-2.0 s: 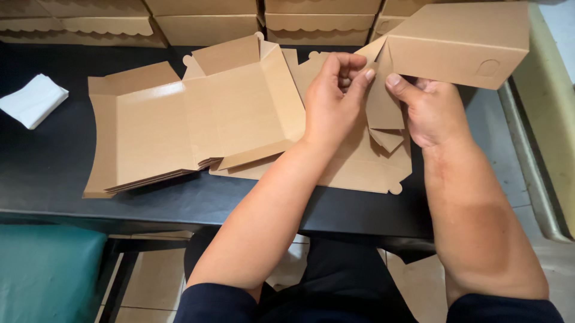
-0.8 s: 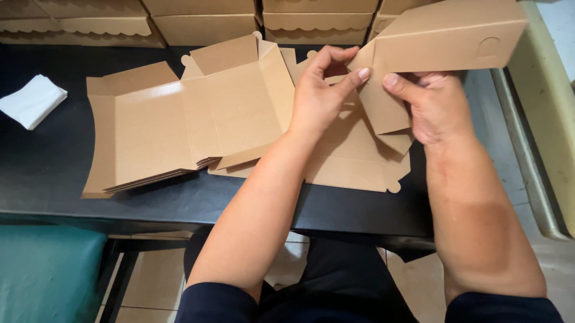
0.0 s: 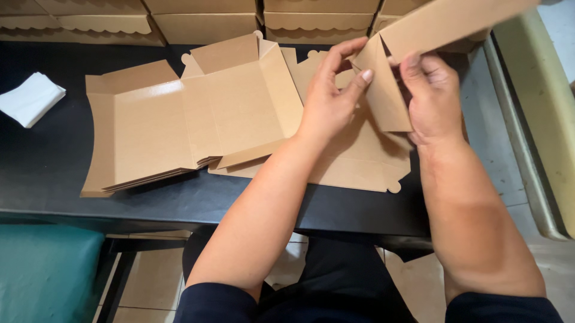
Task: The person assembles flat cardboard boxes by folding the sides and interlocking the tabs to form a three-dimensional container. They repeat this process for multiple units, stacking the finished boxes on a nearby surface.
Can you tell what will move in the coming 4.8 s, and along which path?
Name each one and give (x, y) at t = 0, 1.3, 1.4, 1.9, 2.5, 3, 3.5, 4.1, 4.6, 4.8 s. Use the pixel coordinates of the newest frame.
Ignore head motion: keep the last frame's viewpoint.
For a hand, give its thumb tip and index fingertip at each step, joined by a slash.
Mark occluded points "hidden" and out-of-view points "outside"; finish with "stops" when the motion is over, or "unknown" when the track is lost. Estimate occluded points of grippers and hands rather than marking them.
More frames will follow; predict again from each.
partly folded brown cardboard box: (409, 54) (384, 68) (383, 66) (388, 71) (385, 72) (384, 81) (376, 88) (367, 109) (411, 61) (418, 50)
left hand: (369, 75)/(362, 44) (307, 55)/(316, 39) (311, 56)/(322, 38) (327, 38)/(330, 41) (322, 44)/(329, 44) (332, 47)/(329, 60) (328, 51)/(324, 66) (358, 58)/(338, 65) (350, 80)/(383, 38) (391, 106)/(379, 45)
right hand: (410, 57)/(395, 62) (487, 31)/(488, 12) (486, 45)/(471, 23) (466, 43)/(437, 21) (447, 43)/(448, 19) (443, 50)/(445, 25) (470, 40)/outside (377, 94)/(370, 64) (455, 40)/(450, 30) (455, 38)/(449, 34)

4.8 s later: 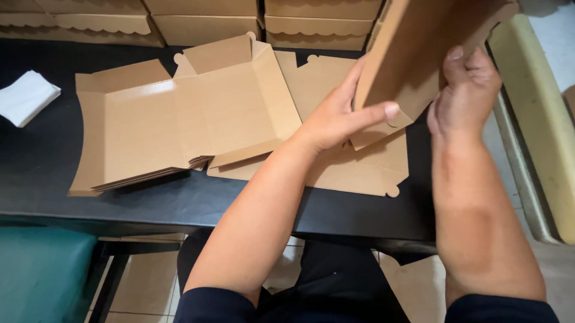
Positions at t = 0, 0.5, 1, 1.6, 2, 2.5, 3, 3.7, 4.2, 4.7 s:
partly folded brown cardboard box: (418, 58) (400, 57) (405, 44) (366, 59) (390, 97) (411, 84) (448, 74) (466, 54) (450, 60) (451, 57)
left hand: (391, 112)/(380, 53) (383, 101)/(369, 50) (366, 86)/(370, 39) (292, 53)/(312, 52) (308, 88)/(320, 39) (309, 83)/(352, 32) (361, 110)/(394, 68) (377, 84)/(358, 66) (364, 83)/(344, 66) (370, 100)/(356, 71)
right hand: (454, 48)/(448, 43) (425, 74)/(427, 52) (396, 73)/(398, 62) outside/(511, 38) (543, 36)/(531, 29) (500, 42)/(433, 51) (497, 48)/(477, 32) (412, 69)/(409, 62) (395, 72)/(401, 65) (400, 70)/(397, 70)

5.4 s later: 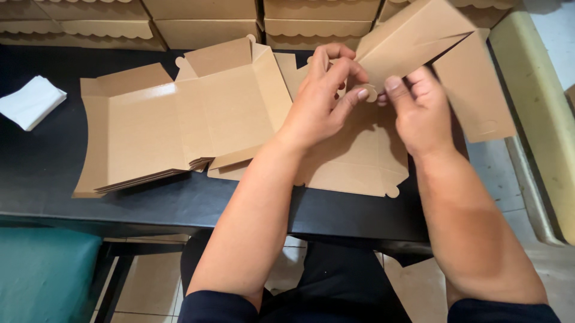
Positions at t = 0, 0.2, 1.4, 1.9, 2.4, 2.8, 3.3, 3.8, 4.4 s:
partly folded brown cardboard box: (445, 56) (429, 58) (425, 63) (427, 65) (426, 66) (421, 62) (423, 61) (433, 60) (457, 56)
left hand: (365, 93)/(361, 79) (361, 86)/(353, 78) (356, 83)/(346, 75) (361, 89)/(350, 77) (359, 88)/(347, 75) (354, 84)/(356, 76) (352, 81)/(350, 73) (350, 77)/(349, 67) (369, 89)/(367, 72)
right hand: (390, 77)/(384, 68) (380, 85)/(374, 80) (374, 91)/(376, 82) (375, 89)/(376, 86) (375, 88)/(374, 82) (375, 88)/(381, 78) (381, 83)/(384, 84) (391, 78)/(393, 67) (400, 75)/(406, 66)

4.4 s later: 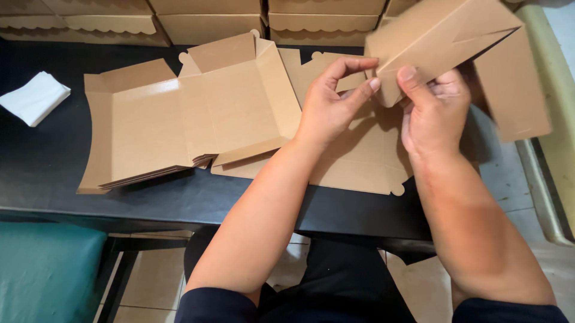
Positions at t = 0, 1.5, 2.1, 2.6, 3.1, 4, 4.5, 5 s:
partly folded brown cardboard box: (467, 49) (453, 55) (446, 55) (440, 57) (454, 53) (449, 49) (414, 26) (362, 49)
left hand: (374, 84)/(372, 66) (389, 90)/(368, 102) (380, 84)/(378, 92) (358, 71)/(362, 77) (371, 84)/(375, 50) (385, 97)/(379, 59) (351, 64)/(332, 34) (264, 38)/(266, 47)
right hand: (407, 69)/(413, 60) (404, 70)/(400, 68) (400, 75)/(396, 74) (394, 79)/(386, 73) (418, 67)/(404, 71) (407, 69)/(406, 61) (399, 79)/(400, 54) (446, 60)/(449, 55)

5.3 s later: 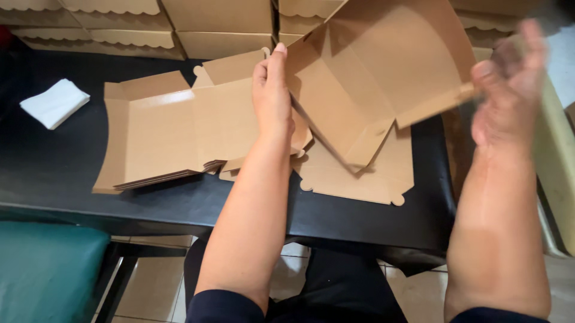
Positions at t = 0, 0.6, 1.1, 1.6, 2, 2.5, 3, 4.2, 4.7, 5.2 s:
partly folded brown cardboard box: (368, 76) (379, 84) (327, 101) (341, 85) (369, 85) (390, 91) (363, 53) (281, 104) stops
left hand: (278, 49)/(284, 59) (281, 61)/(318, 57) (249, 61)/(303, 42) (263, 59)/(320, 46) (295, 56)/(320, 46) (384, 133)/(377, 121) (320, 83)/(322, 84) (347, 125)/(350, 121) (344, 130)/(346, 125) (347, 135)/(347, 131)
right hand: (479, 72)/(513, 33) (504, 62)/(475, 42) (371, 122)/(359, 121) (497, 103)/(493, 77) (413, 114)/(412, 114) (416, 106)/(420, 102) (415, 142)/(403, 133) (360, 128)/(372, 101) (371, 127)/(388, 113) (368, 129)/(382, 120)

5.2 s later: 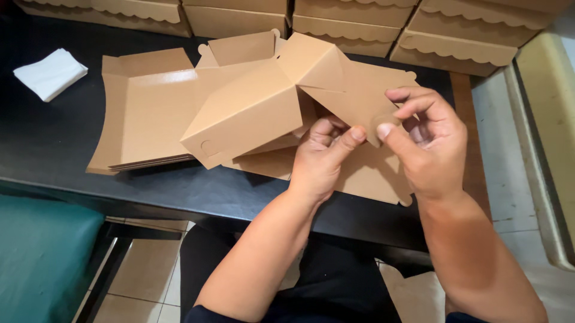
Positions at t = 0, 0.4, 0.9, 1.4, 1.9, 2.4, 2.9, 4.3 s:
left hand: (359, 132)/(358, 127) (356, 132)/(357, 120) (354, 134)/(355, 119) (357, 138)/(352, 133) (359, 138)/(354, 133) (358, 138)/(356, 132) (356, 138)/(353, 131) (365, 144)/(361, 128)

